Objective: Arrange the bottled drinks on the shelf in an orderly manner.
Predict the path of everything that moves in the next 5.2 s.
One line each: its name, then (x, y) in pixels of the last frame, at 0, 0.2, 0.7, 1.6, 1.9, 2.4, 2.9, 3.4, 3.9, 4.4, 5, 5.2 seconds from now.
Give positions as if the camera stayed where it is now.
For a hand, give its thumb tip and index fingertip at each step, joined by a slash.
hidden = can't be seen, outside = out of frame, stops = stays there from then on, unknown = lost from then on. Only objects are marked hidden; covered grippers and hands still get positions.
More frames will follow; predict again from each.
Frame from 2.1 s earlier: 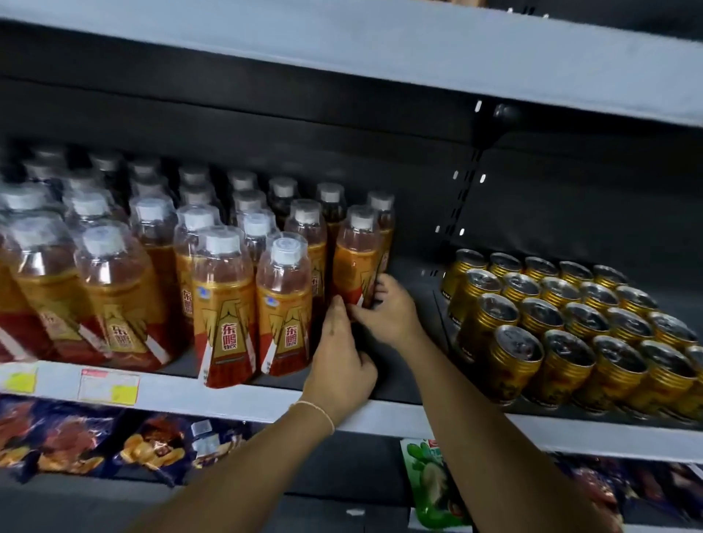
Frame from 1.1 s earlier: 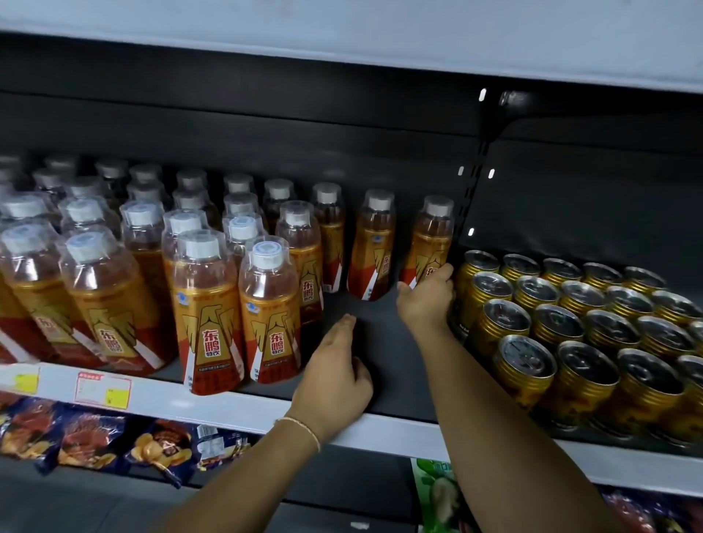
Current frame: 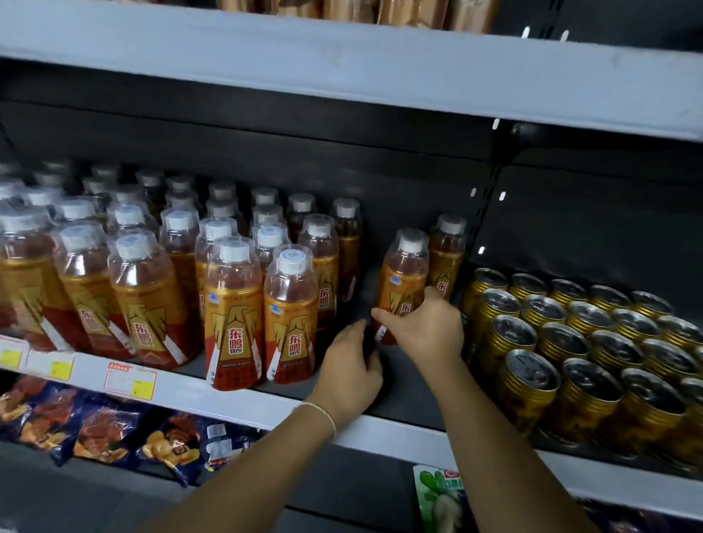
orange energy drink bottle: (401, 286) (430, 302) (441, 284) (440, 261) stops
orange energy drink bottle: (291, 315) (291, 315) (291, 315) (291, 315) (291, 317) (397, 342) (447, 324) (444, 317) (444, 314) (438, 295) stops
orange energy drink bottle: (234, 314) (234, 314) (234, 314) (234, 314) (234, 314) (234, 314) (234, 314) (234, 314) (234, 314) (233, 315) (375, 344) (418, 352)
left hand: (374, 350)/(366, 312) (409, 355)/(408, 315) (426, 325)/(422, 303) (317, 345)/(327, 325) (276, 343)/(284, 328) (376, 359)/(378, 351) (416, 342)/(420, 334) (412, 338)/(417, 323) (323, 345)/(332, 317) (211, 324)/(225, 342) (361, 361)/(368, 355) (403, 371)/(406, 364)
right hand: (374, 308)/(414, 299) (404, 318)/(441, 312) (440, 315)/(457, 303) (380, 344)/(382, 322) (272, 367)/(294, 325) (370, 392)/(398, 347) (422, 360)/(474, 328) (419, 350)/(473, 321) (416, 375)/(420, 348) (237, 362)/(245, 332) (371, 384)/(381, 354) (410, 397)/(428, 360)

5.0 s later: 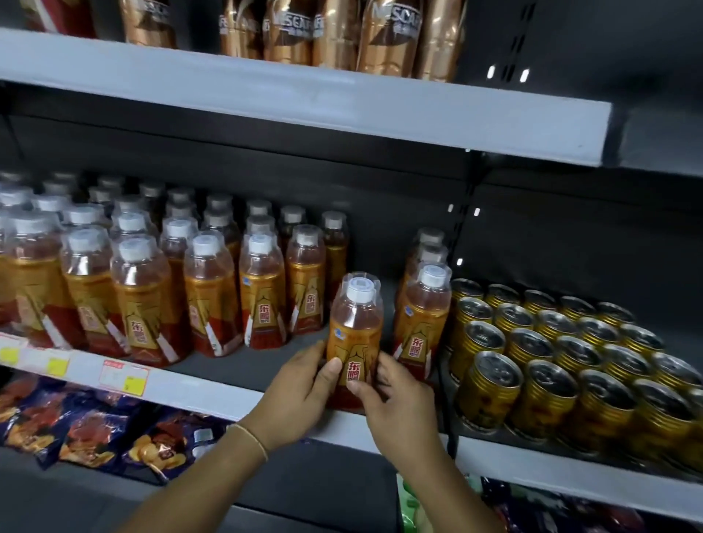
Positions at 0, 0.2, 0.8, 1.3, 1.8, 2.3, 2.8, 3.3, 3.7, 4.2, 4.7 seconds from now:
orange energy drink bottle: (354, 343) (394, 351) (415, 355) (423, 356) stops
orange energy drink bottle: (305, 279) (305, 279) (305, 279) (305, 279) (305, 279) (305, 279) (319, 278) (358, 270) (356, 256) (347, 251) (318, 216)
orange energy drink bottle: (335, 255) (335, 255) (335, 255) (335, 255) (335, 255) (335, 255) (335, 255) (335, 255) (332, 237) (329, 237) (329, 288)
left hand: (340, 358)/(348, 354) (378, 368)/(383, 363) (396, 369)/(400, 355) (398, 368)/(403, 351) (385, 367)/(386, 354) (273, 315)/(284, 291) (307, 307)/(305, 276) (325, 280)/(326, 257) (334, 253)/(315, 214) (329, 254)/(319, 208) (345, 268)/(325, 248)
right hand: (349, 381)/(360, 353) (386, 394)/(404, 360) (404, 398)/(430, 361) (408, 408)/(441, 365) (414, 408)/(433, 397) (298, 335)/(323, 301) (321, 322)/(338, 317) (360, 304)/(389, 295) (355, 302)/(377, 293) (345, 317)/(377, 292) (310, 329)/(332, 303)

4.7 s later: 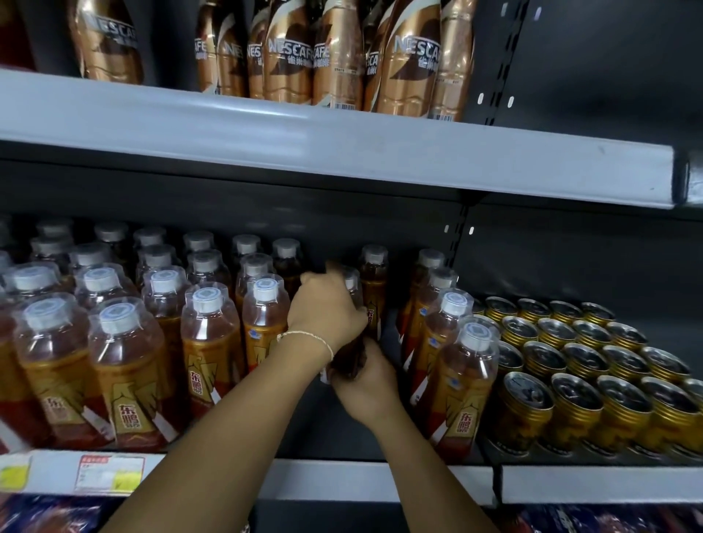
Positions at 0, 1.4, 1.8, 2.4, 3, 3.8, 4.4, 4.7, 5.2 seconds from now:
orange energy drink bottle: (347, 327) (370, 312) (366, 297) stops
orange energy drink bottle: (265, 321) (265, 321) (265, 321) (319, 346) (375, 345) (374, 329) stops
orange energy drink bottle: (212, 346) (212, 346) (212, 346) (212, 346) (212, 346) (212, 346) (248, 359) (316, 379) (373, 388)
left hand: (360, 304)/(334, 283) (368, 326)/(354, 309) (288, 348)/(307, 330) (311, 364)/(305, 341) (368, 365)/(358, 345) (274, 382)/(288, 347) (224, 385)/(212, 345) (315, 425)/(307, 376) (363, 415)/(363, 379)
right hand: (325, 372)/(342, 339) (352, 379)/(393, 329) (301, 381)/(313, 338) (295, 402)/(320, 361) (357, 396)/(405, 351) (331, 400)/(331, 375) (246, 413)/(264, 361) (319, 436)/(336, 371) (354, 448)/(394, 386)

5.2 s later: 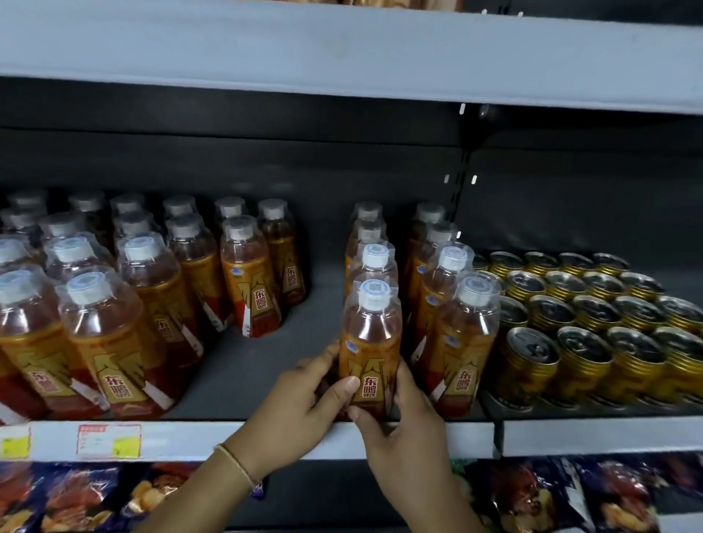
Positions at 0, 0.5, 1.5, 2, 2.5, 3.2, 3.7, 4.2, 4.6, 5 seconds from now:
orange energy drink bottle: (361, 244) (361, 244) (361, 244) (368, 240) (379, 240) (379, 239) (380, 239) (374, 252) stops
orange energy drink bottle: (371, 271) (371, 271) (371, 271) (373, 269) (381, 267) (381, 268) (385, 266) (382, 282) stops
orange energy drink bottle: (369, 349) (376, 344) (375, 343) (374, 343) (380, 344) (383, 343) (388, 343) (391, 342) stops
left hand: (355, 377)/(357, 341) (359, 373)/(354, 331) (330, 272)/(343, 275) (338, 266)/(380, 276) (354, 280)/(354, 295) (351, 284)/(386, 295) (352, 284)/(389, 293) (396, 395)/(366, 324) (398, 395)/(376, 329) (394, 395)/(376, 331)
right hand: (350, 409)/(390, 347) (353, 400)/(397, 347) (348, 400)/(394, 350) (346, 423)/(406, 372) (353, 420)/(411, 373) (355, 419)/(407, 373) (358, 417)/(411, 371) (429, 394)/(450, 401) (432, 402)/(466, 394) (431, 402)/(465, 395)

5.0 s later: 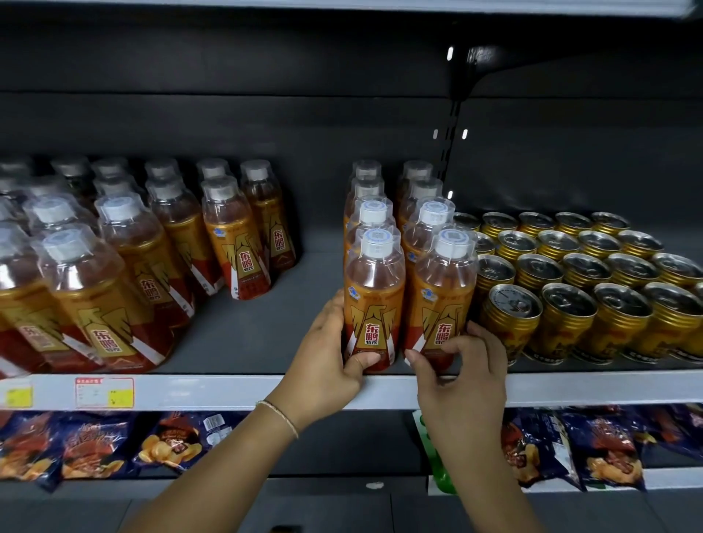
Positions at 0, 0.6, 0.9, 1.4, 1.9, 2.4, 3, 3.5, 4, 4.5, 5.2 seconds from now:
orange energy drink bottle: (267, 215) (267, 215) (267, 215) (263, 206) (296, 212) (289, 210) (282, 177) stops
orange energy drink bottle: (234, 238) (234, 238) (234, 238) (234, 238) (234, 238) (234, 238) (285, 245) (290, 239) (287, 203) stops
orange energy drink bottle: (99, 300) (99, 300) (99, 300) (99, 300) (99, 300) (99, 300) (99, 300) (99, 300) (99, 300) (119, 297) (273, 272)
left hand: (375, 350)/(358, 290) (232, 294)/(229, 253) (219, 304)/(204, 255) (226, 306)/(210, 261) (230, 307)/(215, 262) (228, 304)/(210, 260) (254, 309)/(273, 262) (260, 305)/(275, 261) (141, 317)/(157, 272) (82, 327)/(78, 291) (234, 305)/(257, 280)
right hand: (412, 357)/(444, 350) (270, 317)/(271, 287) (244, 288)/(270, 254) (267, 256)/(273, 238) (285, 249)/(323, 236) (285, 249)/(323, 225) (280, 285)/(306, 256) (288, 278)/(315, 252) (207, 307)/(207, 293) (130, 344)/(156, 302) (261, 314)/(297, 273)

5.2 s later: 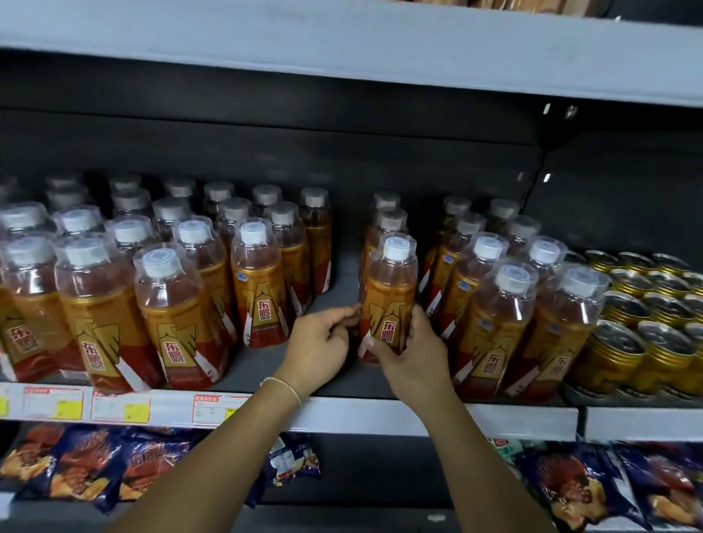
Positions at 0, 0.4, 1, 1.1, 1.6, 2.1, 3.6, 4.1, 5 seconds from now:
orange energy drink bottle: (382, 207) (382, 207) (382, 207) (382, 207) (382, 207) (382, 207) (382, 207) (384, 205) (408, 206)
orange energy drink bottle: (383, 233) (383, 233) (383, 233) (383, 233) (383, 233) (383, 233) (383, 233) (383, 227) (410, 228)
orange energy drink bottle: (388, 299) (386, 290) (384, 277) (384, 277) (384, 277) (384, 277) (384, 277) (394, 252) (430, 255)
orange energy drink bottle: (259, 284) (259, 284) (259, 284) (259, 284) (264, 287) (351, 324) (395, 325) (393, 325) (425, 325)
left hand: (336, 328)/(358, 305) (341, 333)/(365, 303) (289, 336)/(309, 306) (272, 332)/(281, 292) (261, 324)/(245, 285) (314, 321)/(330, 338) (358, 252)/(391, 265) (365, 258)/(387, 275) (387, 258)/(424, 267)
right hand: (366, 338)/(395, 300) (366, 328)/(406, 292) (360, 336)/(369, 338) (324, 340)/(329, 325) (271, 329)/(287, 313) (331, 377)/(369, 328) (368, 389)/(416, 357) (360, 389)/(410, 365) (393, 391)/(439, 370)

